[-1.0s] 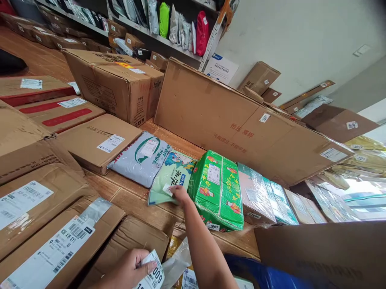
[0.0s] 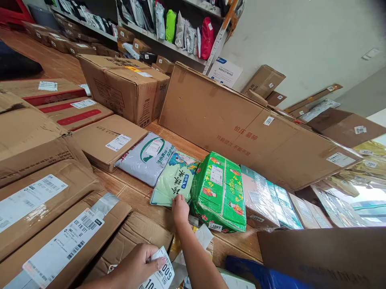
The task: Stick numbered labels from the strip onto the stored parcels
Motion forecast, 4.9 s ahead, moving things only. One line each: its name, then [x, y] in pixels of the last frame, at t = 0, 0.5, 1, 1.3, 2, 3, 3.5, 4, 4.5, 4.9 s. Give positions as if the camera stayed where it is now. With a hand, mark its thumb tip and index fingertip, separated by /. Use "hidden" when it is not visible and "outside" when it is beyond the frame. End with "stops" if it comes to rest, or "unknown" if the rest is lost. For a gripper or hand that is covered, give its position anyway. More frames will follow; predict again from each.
strip of numbered labels: [158, 273] [163, 263] [146, 238] [148, 236] [127, 239] [123, 225] [123, 223] [184, 252] hidden hidden
numbered label 1009: hidden hidden [152, 214] [155, 217] [154, 186] [140, 179] hidden hidden hidden hidden
left hand: [171, 256]/[156, 268] [172, 254]/[156, 267] [148, 211]/[149, 223] [153, 211]/[153, 219] [145, 211]/[138, 217] [128, 204]/[117, 216] [127, 203]/[117, 216] [196, 197]/[178, 240] unknown

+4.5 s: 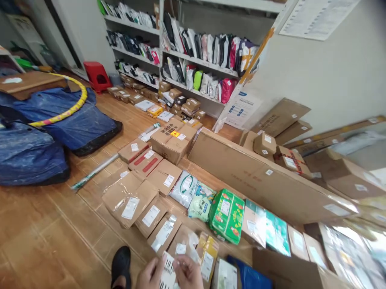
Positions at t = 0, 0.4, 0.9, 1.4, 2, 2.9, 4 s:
strip of numbered labels: [168, 271] [128, 228] [141, 196] [144, 184] [141, 193] [140, 197] [110, 155]
numbered label 1010: hidden [139, 212] [147, 190] [149, 180] [167, 188] hidden hidden
left hand: [164, 256]/[162, 274] [136, 207]/[131, 224] [145, 187]/[138, 197] [146, 181]/[148, 184] [146, 189]/[142, 192] [143, 192]/[141, 195] [117, 151]/[110, 157]
right hand: [172, 260]/[168, 261] [142, 208]/[141, 211] [149, 190]/[150, 192] [152, 178]/[152, 181] [167, 187]/[165, 191] [166, 187]/[163, 191] [118, 148]/[118, 154]

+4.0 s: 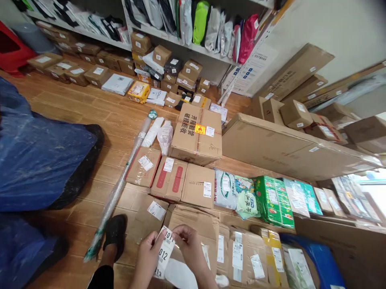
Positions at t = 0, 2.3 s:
right hand: [171, 230]/[172, 234] [161, 194]/[160, 196]

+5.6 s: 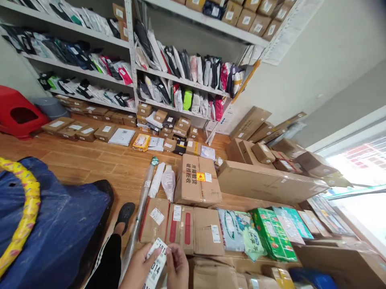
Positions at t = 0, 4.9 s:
strip of numbered labels: [155, 265] [150, 192]
right hand: [168, 250]/[165, 253] [148, 190]/[147, 193]

